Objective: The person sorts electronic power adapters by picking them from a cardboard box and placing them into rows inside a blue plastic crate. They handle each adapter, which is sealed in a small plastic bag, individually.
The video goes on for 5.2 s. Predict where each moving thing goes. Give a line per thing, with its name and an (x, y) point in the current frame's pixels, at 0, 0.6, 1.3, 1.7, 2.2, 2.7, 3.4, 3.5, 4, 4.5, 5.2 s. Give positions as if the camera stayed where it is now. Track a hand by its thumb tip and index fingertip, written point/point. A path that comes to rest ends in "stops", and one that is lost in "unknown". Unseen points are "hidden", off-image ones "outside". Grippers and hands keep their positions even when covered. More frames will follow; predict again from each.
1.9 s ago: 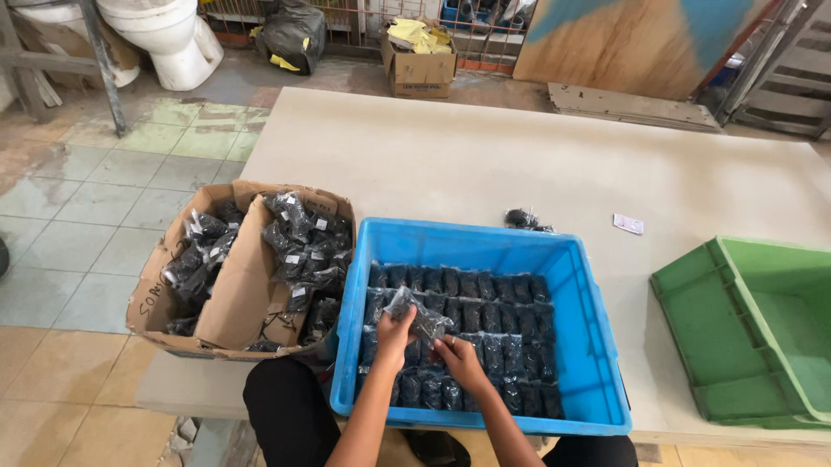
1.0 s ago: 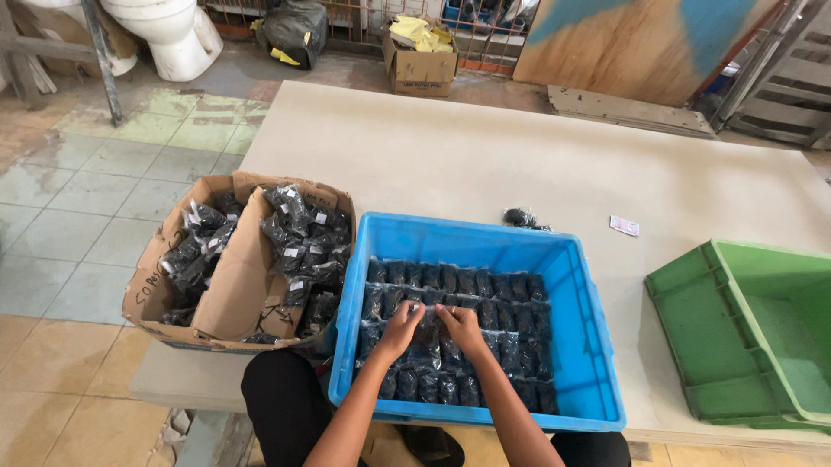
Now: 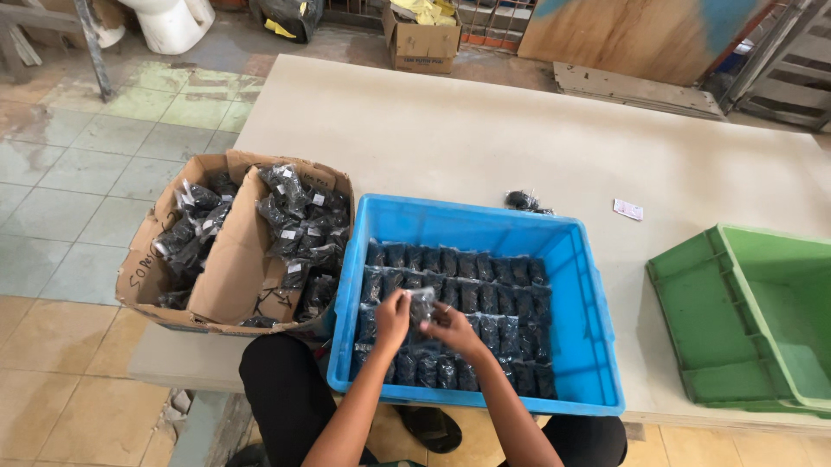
black power adapter in clear bag: (421, 307) (421, 310) (421, 320) (431, 324) (429, 305) (400, 309) (458, 301) (471, 297) (544, 322) (535, 332) (531, 333)
left hand: (408, 294)/(411, 295) (429, 327)/(421, 308) (427, 327)/(421, 314) (435, 352)/(417, 312) (436, 326)/(415, 299) (385, 294)/(415, 310) (437, 291)/(424, 284) (453, 312)/(431, 293) (540, 346)/(530, 308) (525, 353)/(525, 320) (499, 353)/(488, 334)
right hand: (415, 330)/(424, 305) (427, 320)/(428, 308) (422, 331)/(429, 314) (439, 325)/(442, 316) (430, 329)/(440, 299) (388, 369)/(394, 326) (446, 330)/(465, 290) (467, 328)/(486, 295) (537, 342)/(539, 320) (525, 350)/(527, 331) (530, 337)/(527, 340)

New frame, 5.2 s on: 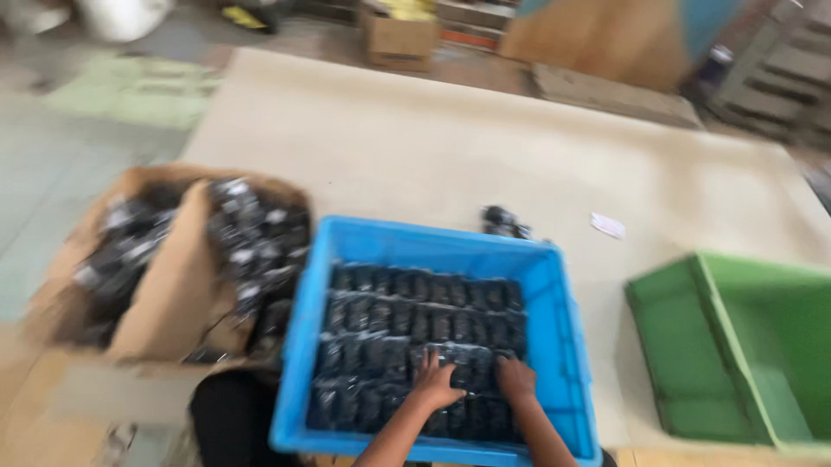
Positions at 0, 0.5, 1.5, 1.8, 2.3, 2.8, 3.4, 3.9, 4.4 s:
black power adapter in clear bag: (503, 365) hidden hidden hidden hidden (501, 387) stops
black power adapter in clear bag: hidden hidden (276, 279) (260, 272) (339, 304) (410, 370) (414, 370) (410, 363) (400, 376)
left hand: (466, 393)/(455, 368) (302, 307)/(276, 282) (275, 284)/(250, 268) (262, 274)/(239, 262) (336, 317)/(335, 292) (405, 346)/(414, 348) (403, 343)/(406, 342) (389, 351)/(384, 338) (382, 357)/(405, 343)
right hand: (502, 364)/(499, 367) (303, 302)/(306, 259) (297, 279)/(290, 271) (267, 255)/(278, 263) (353, 289)/(353, 293) (420, 350)/(417, 348) (424, 346)/(419, 353) (429, 340)/(424, 351) (421, 356)/(411, 353)

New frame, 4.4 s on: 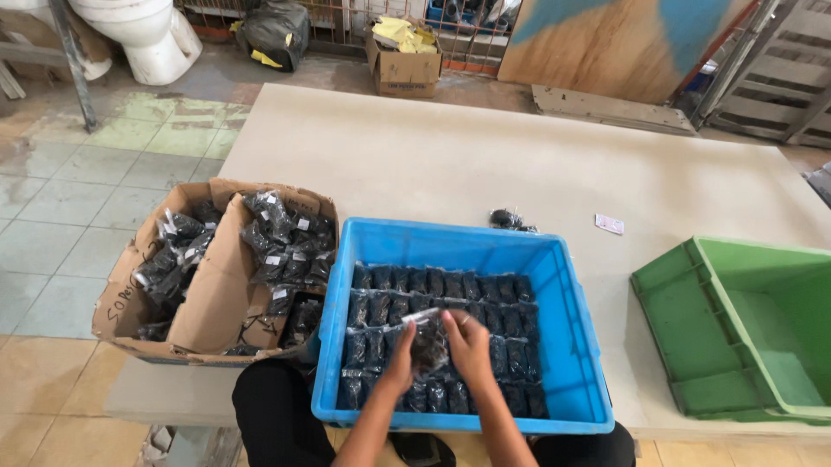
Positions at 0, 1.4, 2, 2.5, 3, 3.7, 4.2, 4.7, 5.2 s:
black power adapter in clear bag: (427, 340) (419, 331) (411, 318) (422, 312) (429, 318) (423, 313) (418, 316) (427, 316) (426, 315)
left hand: (411, 323)/(429, 317) (405, 306)/(419, 297) (394, 304)/(407, 306) (405, 297)/(415, 296) (406, 302)/(415, 301) (397, 302)/(408, 299) (388, 307)/(397, 303) (400, 305)/(413, 303) (404, 304)/(414, 304)
right hand: (445, 317)/(437, 317) (418, 343)/(415, 325) (420, 347)/(424, 322) (437, 330)/(436, 315) (457, 327)/(441, 328) (439, 342)/(431, 331) (438, 345)/(440, 329) (448, 328)/(435, 329) (437, 337)/(440, 321)

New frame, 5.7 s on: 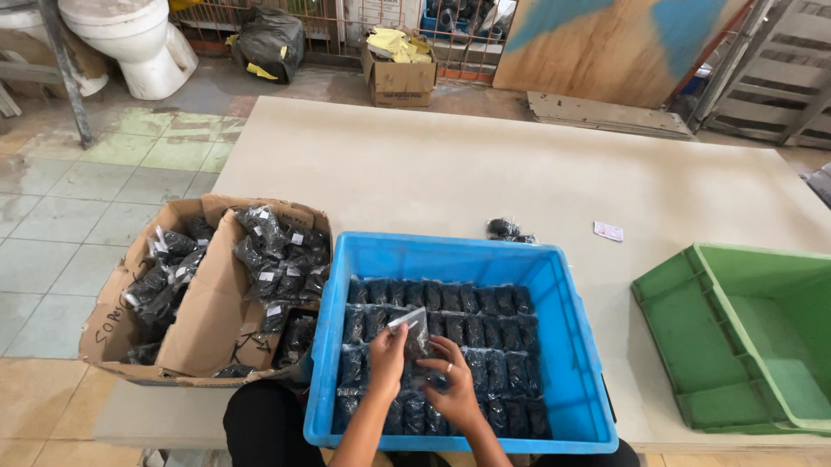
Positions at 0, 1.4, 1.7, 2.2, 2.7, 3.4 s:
black power adapter in clear bag: (413, 336) (423, 358) (444, 354) (526, 357) (520, 374) (518, 376)
left hand: (405, 325)/(411, 328) (415, 344)/(423, 348) (431, 339)/(437, 343) (519, 349)/(519, 347) (510, 389)/(519, 355) (495, 359)/(496, 353)
right hand: (424, 381)/(418, 364) (438, 349)/(428, 351) (437, 376)/(444, 350) (526, 368)/(534, 349) (530, 364)/(526, 367) (515, 375)/(523, 369)

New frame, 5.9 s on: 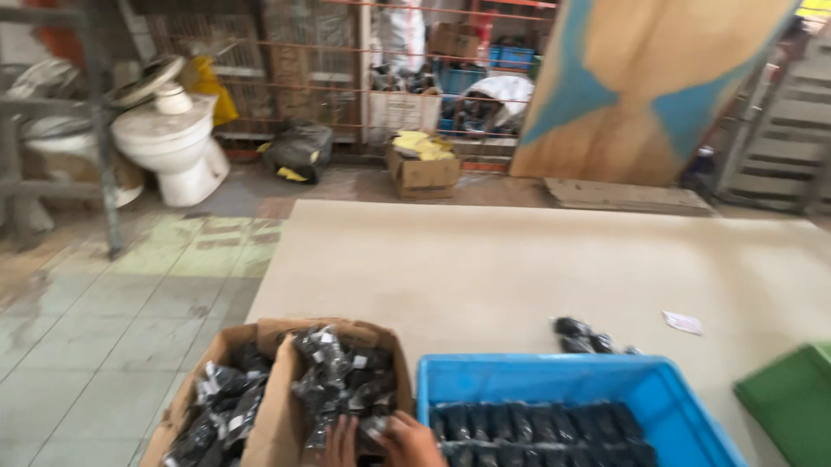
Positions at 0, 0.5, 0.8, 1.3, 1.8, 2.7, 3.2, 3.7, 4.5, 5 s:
black power adapter in clear bag: (374, 435) outside outside outside outside outside outside outside outside outside

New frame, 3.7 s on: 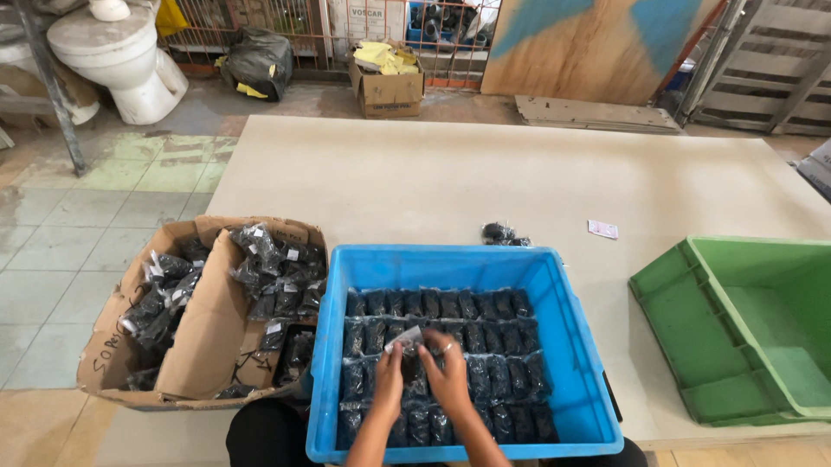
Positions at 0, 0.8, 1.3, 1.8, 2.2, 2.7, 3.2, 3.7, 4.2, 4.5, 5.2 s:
black power adapter in clear bag: (410, 354) (415, 372) (405, 358) (399, 364) (407, 360) (409, 355) (404, 346) (405, 356) (407, 354) (406, 360) (396, 360)
left hand: (398, 344)/(409, 341) (405, 352)/(416, 355) (389, 340)/(400, 345) (379, 346)/(392, 346) (377, 346)/(388, 343) (391, 340)/(394, 338) (377, 332)/(384, 332) (384, 336)/(389, 338) (391, 333)/(401, 338) (386, 338)/(397, 342) (399, 370)/(391, 355)
right hand: (421, 349)/(423, 332) (414, 351)/(422, 368) (408, 375)/(408, 367) (420, 381)/(416, 373) (430, 366)/(431, 347) (414, 378)/(422, 386) (414, 364)/(425, 368) (421, 363)/(421, 370) (415, 363)/(415, 357) (420, 360)/(414, 364) (404, 354)/(401, 345)

